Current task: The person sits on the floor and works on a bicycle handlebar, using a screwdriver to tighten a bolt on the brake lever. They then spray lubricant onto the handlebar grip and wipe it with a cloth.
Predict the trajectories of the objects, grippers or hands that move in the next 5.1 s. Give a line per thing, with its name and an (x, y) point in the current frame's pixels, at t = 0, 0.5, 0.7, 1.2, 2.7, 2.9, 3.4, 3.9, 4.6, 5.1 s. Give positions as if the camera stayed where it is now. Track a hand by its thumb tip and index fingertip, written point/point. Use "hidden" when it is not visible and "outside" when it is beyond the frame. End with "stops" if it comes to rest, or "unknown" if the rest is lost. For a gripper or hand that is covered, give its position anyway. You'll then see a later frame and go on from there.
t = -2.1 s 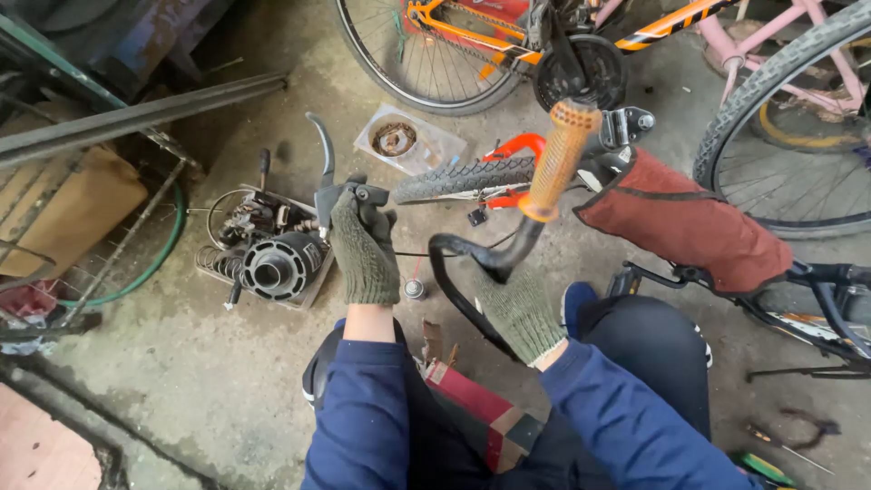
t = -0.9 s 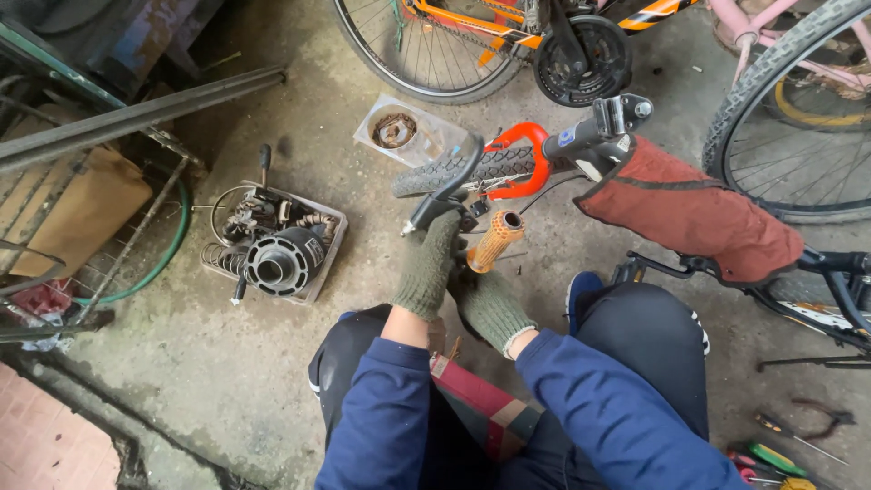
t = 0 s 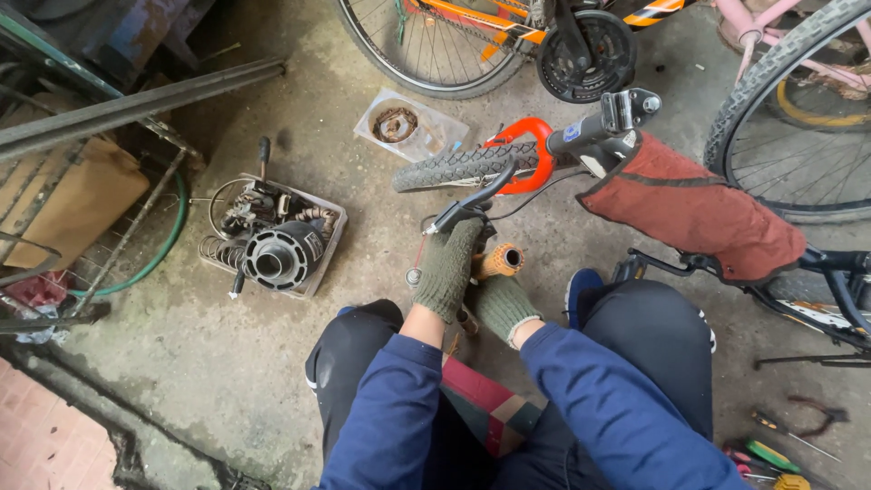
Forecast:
black handlebar with orange grip: (480, 268) (481, 268) (483, 276) (480, 279) (497, 285) (495, 283) (492, 274) (498, 272) (499, 272) (504, 259)
black brake lever with cable: (463, 207) (464, 210) (465, 211) (452, 211) (483, 224) (477, 225) (468, 227) (471, 234) (473, 236) (469, 229)
left hand: (480, 214)/(487, 214) (483, 219)/(492, 205) (479, 233)/(488, 222) (457, 217)/(474, 211) (490, 238)/(499, 234) (496, 222)/(491, 235) (480, 221)/(480, 232) (489, 267)/(474, 287) (485, 249)/(479, 230) (482, 233)/(479, 230)
right hand: (470, 287)/(474, 281) (498, 289)/(496, 268) (493, 283)/(487, 263) (488, 282)/(487, 252) (488, 273)/(483, 227) (489, 280)/(485, 236) (491, 280)/(491, 223) (489, 280)/(488, 231) (492, 282)/(486, 242) (499, 270)/(505, 254)

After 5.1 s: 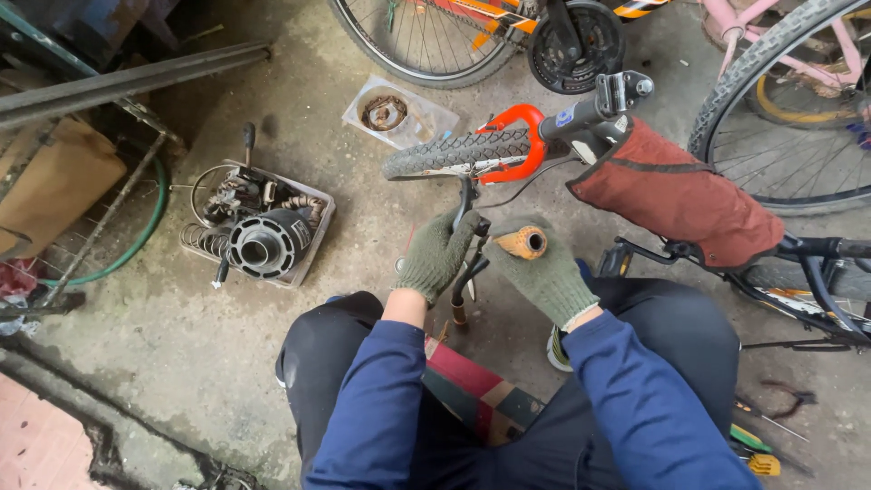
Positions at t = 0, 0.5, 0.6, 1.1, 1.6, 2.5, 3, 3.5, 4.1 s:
black handlebar with orange grip: (498, 245) (504, 247) (505, 247) (498, 252) (501, 255) (501, 264) (500, 259) (507, 264) (499, 256)
black brake lever with cable: (464, 215) (488, 223) (487, 222) (479, 222) (488, 230) (492, 243) (491, 242) (492, 245) (485, 239)
left hand: (478, 218)/(474, 216) (498, 235)/(496, 224) (500, 234)/(497, 224) (493, 237)/(501, 225) (496, 253)/(505, 224) (484, 255)/(507, 223) (496, 256)/(506, 227) (506, 282)/(503, 244) (499, 265)/(493, 235)
right hand: (494, 256)/(500, 240) (483, 260)/(515, 234) (484, 252)/(515, 228) (502, 271)/(498, 236) (500, 277)/(505, 239) (507, 282)/(509, 249) (504, 282)/(503, 248) (522, 272)/(505, 249) (514, 272)/(505, 247)

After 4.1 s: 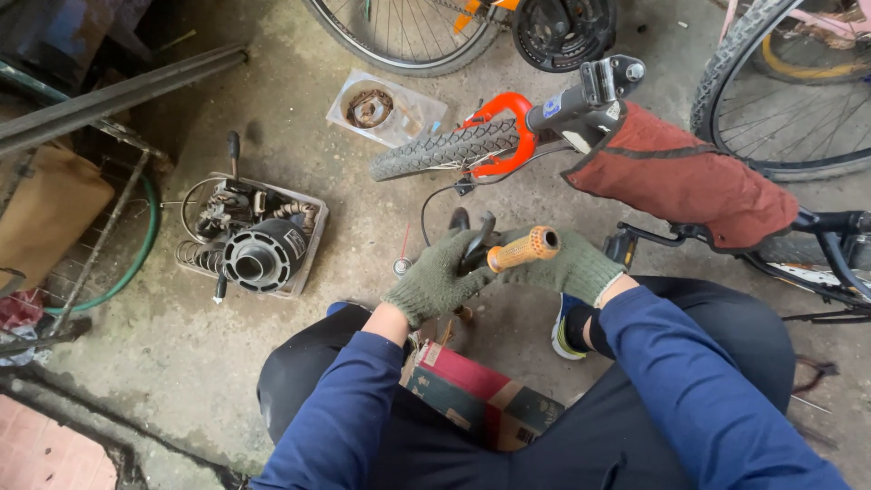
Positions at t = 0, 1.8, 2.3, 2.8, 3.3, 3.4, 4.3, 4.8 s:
right hand: (513, 275)/(502, 247) (496, 249)/(506, 248) (495, 252)/(503, 231) (502, 268)/(504, 246) (500, 273)/(500, 249) (497, 274)/(497, 249) (489, 265)/(495, 239) (492, 262)/(493, 246)

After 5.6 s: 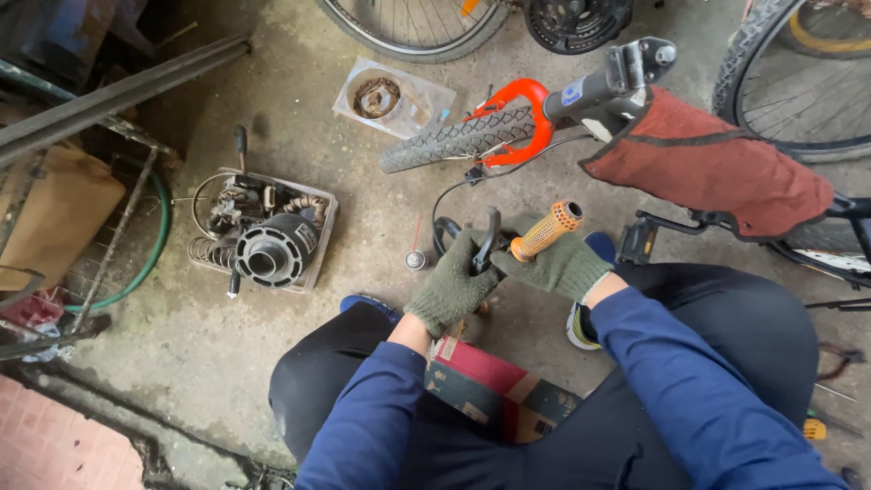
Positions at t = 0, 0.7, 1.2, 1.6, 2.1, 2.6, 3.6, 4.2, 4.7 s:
black handlebar with orange grip: (521, 250) (523, 256) (510, 244) (509, 244) (508, 259) (499, 256) (446, 256) (423, 260) (422, 260)
black brake lever with cable: (486, 245) (491, 249) (478, 238) (477, 238) (483, 240) (494, 220) (460, 211) (451, 242) (463, 223)
left hand: (510, 260)/(492, 246) (508, 271)/(496, 248) (494, 264)/(484, 241) (492, 265)/(481, 243) (497, 266)/(488, 245) (487, 263)/(487, 206) (463, 252)/(453, 248) (445, 249)/(428, 244) (441, 253)/(431, 244)
right hand: (497, 259)/(504, 244) (517, 285)/(521, 241) (516, 254)/(498, 236) (510, 249)/(502, 229) (528, 262)/(516, 251) (499, 259)/(493, 232) (451, 262)/(452, 222) (450, 275)/(452, 233) (472, 243)/(476, 195)

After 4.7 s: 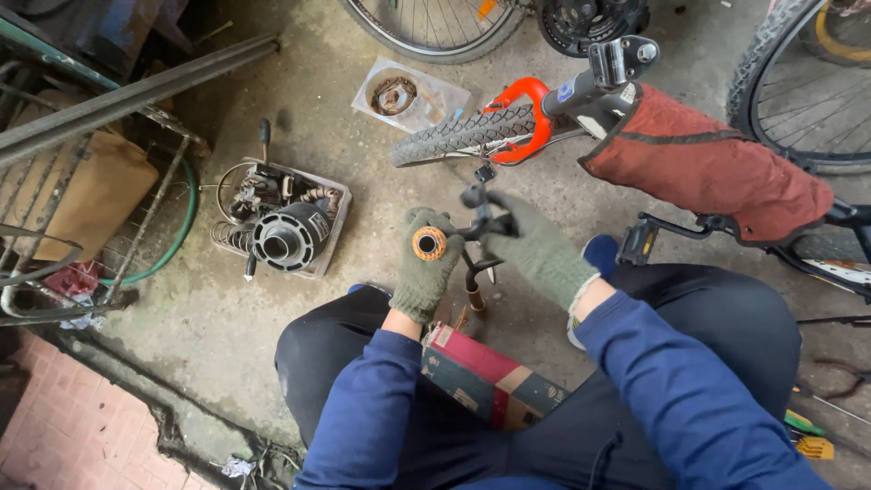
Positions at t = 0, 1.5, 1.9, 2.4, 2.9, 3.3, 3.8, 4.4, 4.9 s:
black handlebar with orange grip: (441, 250) (481, 236) (476, 235) (479, 234) (483, 232) stops
black brake lever with cable: (482, 218) (495, 222) (492, 223) (498, 224) (500, 223) (500, 222) (501, 223) stops
left hand: (459, 245)/(451, 236) (477, 234)/(475, 214) (480, 229)/(474, 206) (471, 212)/(472, 200) (498, 220)/(480, 213) (490, 213)/(468, 207) (501, 224)/(483, 205) (501, 234)/(499, 227) (505, 240)/(510, 225)
right hand: (490, 236)/(496, 192) (499, 236)/(512, 227) (492, 235)/(509, 230) (499, 233)/(511, 222) (504, 232)/(507, 223) (498, 239)/(507, 216) (503, 262)/(512, 221) (494, 260)/(505, 225) (499, 266)/(515, 223)

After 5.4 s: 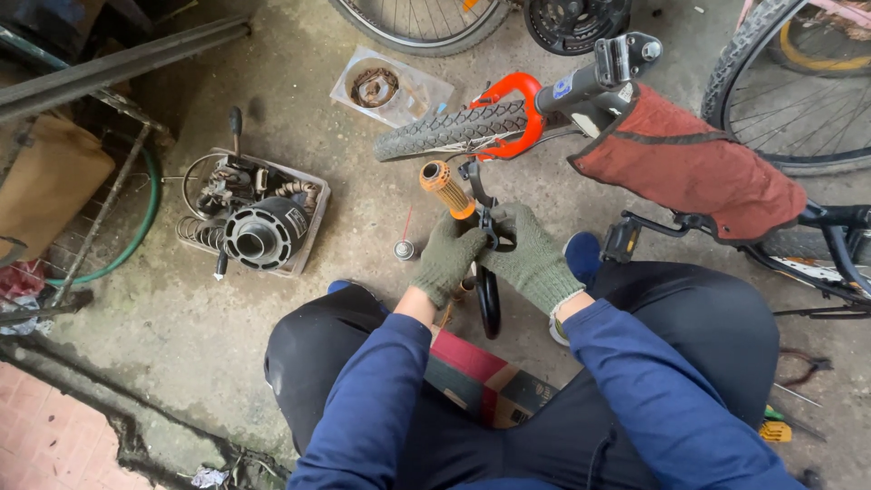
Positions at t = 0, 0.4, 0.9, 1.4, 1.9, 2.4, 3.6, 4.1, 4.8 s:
black handlebar with orange grip: (468, 218) (471, 212) (473, 212) (467, 213) (473, 211) (479, 214) (482, 222) (485, 224) (490, 226)
left hand: (486, 235)/(485, 211) (477, 227)/(479, 209) (462, 223)/(466, 196) (475, 213)/(483, 196) (489, 219)/(486, 207) (494, 225)/(494, 215) (492, 224)/(484, 206) (502, 230)/(483, 210) (493, 225)/(477, 203)
right hand: (482, 258)/(496, 216) (485, 249)/(497, 211) (483, 226)/(500, 203) (483, 234)/(496, 200) (487, 237)/(501, 201) (490, 228)/(503, 204) (490, 222)/(496, 207) (483, 221)/(496, 216) (511, 218)/(513, 192)

